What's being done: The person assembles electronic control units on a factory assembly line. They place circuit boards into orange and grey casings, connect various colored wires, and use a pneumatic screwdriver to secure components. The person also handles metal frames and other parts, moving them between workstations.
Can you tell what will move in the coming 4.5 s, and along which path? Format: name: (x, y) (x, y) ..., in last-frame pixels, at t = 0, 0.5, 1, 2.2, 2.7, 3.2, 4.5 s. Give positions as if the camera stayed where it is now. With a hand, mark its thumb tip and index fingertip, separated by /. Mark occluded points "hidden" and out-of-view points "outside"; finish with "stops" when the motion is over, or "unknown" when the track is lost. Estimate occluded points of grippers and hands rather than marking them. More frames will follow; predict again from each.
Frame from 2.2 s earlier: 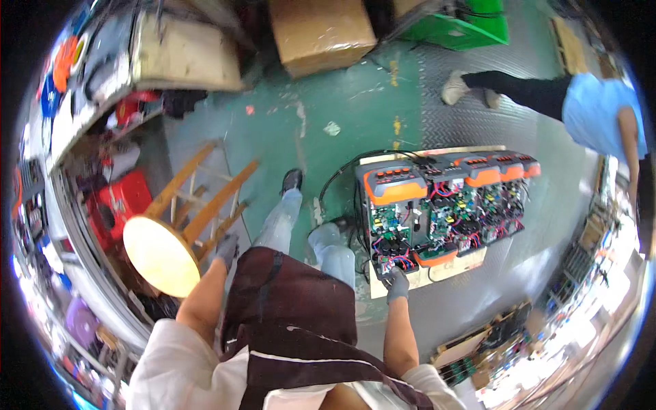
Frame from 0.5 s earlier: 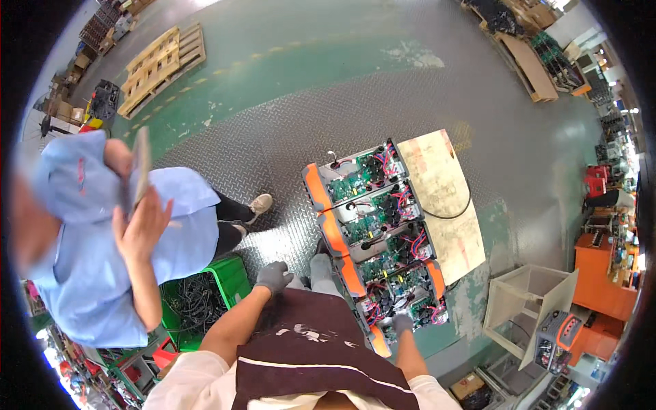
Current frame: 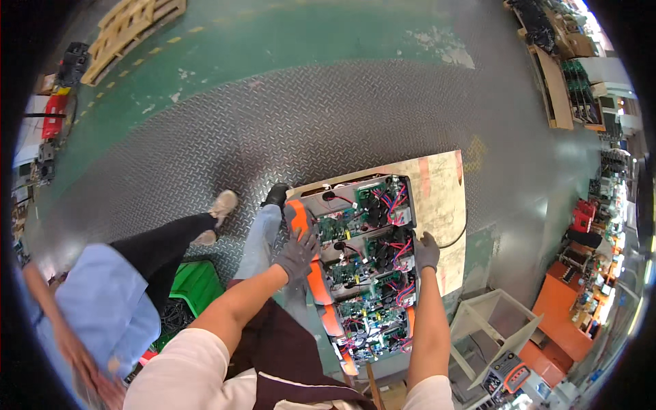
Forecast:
left hand: (309, 259)/(315, 243) (313, 238)/(318, 237) (308, 238)/(311, 236) (293, 231)/(303, 225) (300, 248)/(322, 231) (300, 273)/(310, 265) (315, 311)/(329, 297)
right hand: (418, 242)/(425, 231) (412, 212)/(414, 209) (407, 208)/(412, 209) (403, 205)/(405, 205) (349, 270)/(359, 268) (296, 281)/(329, 275) (316, 309)/(342, 310)

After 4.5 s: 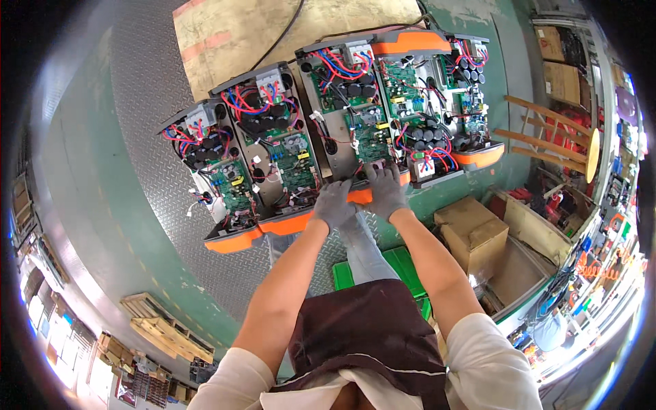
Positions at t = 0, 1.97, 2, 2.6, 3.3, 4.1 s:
open orange and grey control unit: (418, 105) (420, 104) (419, 103) (414, 104) (404, 107) (443, 103)
left hand: (359, 208)/(348, 181) (417, 192)/(413, 182) (416, 189)/(411, 180) (412, 191)/(409, 184) (403, 197)/(399, 189) (466, 168)/(461, 153)
right hand: (358, 204)/(371, 163) (429, 181)/(428, 173) (429, 181)/(427, 174) (415, 187)/(417, 182) (411, 188)/(409, 187) (478, 142)/(492, 146)

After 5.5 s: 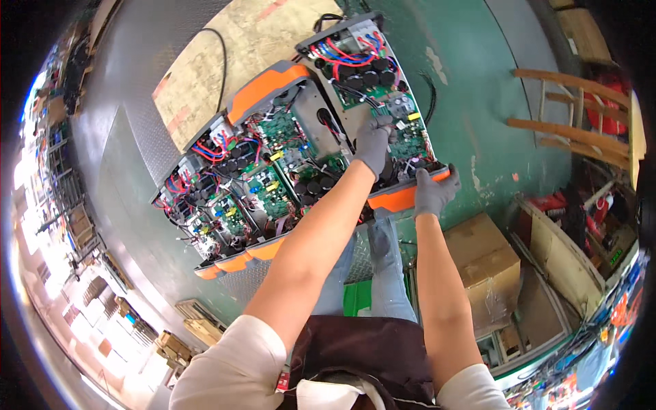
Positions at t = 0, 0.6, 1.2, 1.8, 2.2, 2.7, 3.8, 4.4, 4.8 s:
open orange and grey control unit: (379, 111) (378, 115) (374, 114) (370, 116) (374, 114) (386, 112) (374, 51) hidden hidden
round wooden stool: (584, 118) (584, 118) (584, 118) (584, 118) (584, 118) (584, 118) (615, 135) (637, 154) (637, 154)
left hand: (388, 127)/(391, 120) (375, 116)/(378, 112) (352, 134)/(350, 128) (397, 212)/(390, 192) (389, 210)/(384, 188) (374, 211)/(367, 185) (439, 62)/(427, 73) unknown
right hand: (422, 171)/(453, 166) (426, 169)/(457, 162) (426, 169)/(456, 161) (428, 170)/(453, 161) (419, 170)/(448, 162) (410, 170)/(447, 160) (607, 165)/(600, 164) (625, 184)/(620, 202) unknown

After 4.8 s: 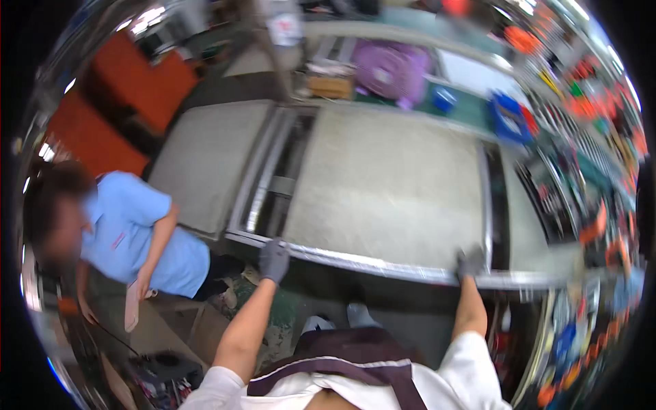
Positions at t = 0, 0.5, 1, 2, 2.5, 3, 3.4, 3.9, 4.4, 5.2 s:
grey square carrier board: (387, 190) (368, 180) (340, 183) (201, 171) (200, 148) (218, 143) stops
grey square carrier board: (538, 231) (538, 231) (538, 231) (538, 231) (538, 231) (538, 231) (538, 231) (524, 215) (511, 214) (484, 213)
open orange and grey control unit: (559, 195) (559, 195) (559, 195) (559, 195) (559, 195) (559, 195) (559, 195) (566, 188) (556, 181) (523, 170)
left hand: (286, 247)/(281, 246) (300, 213)/(292, 220) (261, 207)/(266, 222) (197, 267)/(204, 269) (197, 233)/(207, 229) (236, 189)/(244, 191) (287, 197)/(289, 202) (290, 216)/(290, 223) (315, 221)/(317, 227) (491, 216)/(491, 221)
right hand: (458, 251)/(478, 247) (477, 247)/(484, 255) (451, 235)/(455, 240) (254, 176)/(258, 151) (238, 148)/(239, 129) (313, 225)/(311, 202) (513, 254)/(526, 254) (576, 219)/(583, 232) (565, 220)/(574, 233) (535, 231)/(542, 229)

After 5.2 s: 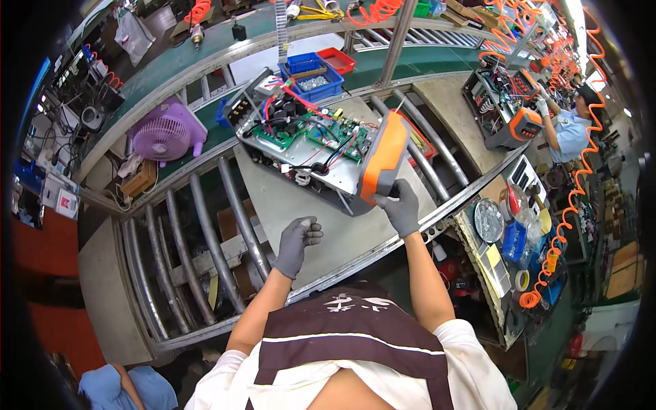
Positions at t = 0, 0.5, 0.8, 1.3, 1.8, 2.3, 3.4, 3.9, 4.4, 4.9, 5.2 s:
grey square carrier board: (323, 200) (357, 168) stops
open orange and grey control unit: (318, 143) (298, 151) (291, 167) (290, 180) (319, 163) (353, 143) (381, 158) (362, 138) (359, 172) (357, 173) (381, 169)
left hand: (305, 221)/(315, 220) (301, 204)/(312, 202) (303, 199)/(310, 188) (288, 214)/(294, 200) (358, 193)/(352, 188) (298, 178)/(307, 176) (343, 210)/(346, 209) (310, 145)/(315, 147) (332, 164)/(321, 170) (320, 156)/(321, 161) (415, 140)/(412, 139)
right hand: (373, 198)/(385, 188) (366, 224)/(365, 203) (376, 189)/(378, 162) (374, 208)/(367, 175) (398, 202)/(402, 158) (427, 175)/(439, 154) (460, 146)/(467, 131) (421, 98)/(428, 91) (401, 108)/(406, 107) (479, 200)/(480, 197) (477, 215)/(480, 212)

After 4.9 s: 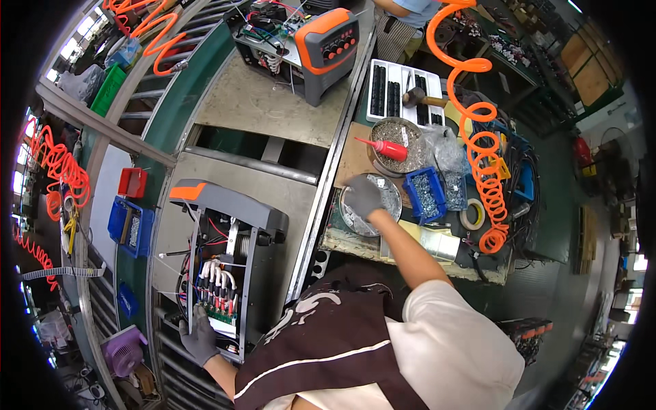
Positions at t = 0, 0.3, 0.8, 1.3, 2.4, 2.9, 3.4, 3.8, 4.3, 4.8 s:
left hand: (179, 317)/(186, 308) (196, 274)/(198, 263) (291, 259)/(297, 254) (316, 256)/(318, 250) (223, 216)/(227, 215) (216, 208)/(219, 207) (215, 211)/(218, 209) (218, 211)/(219, 209) (217, 213)/(217, 209) (220, 208)/(222, 204)
right hand: (344, 192)/(346, 183) (363, 194)/(365, 185) (378, 191)/(382, 188) (371, 189)/(373, 183) (236, 217)/(229, 206) stops

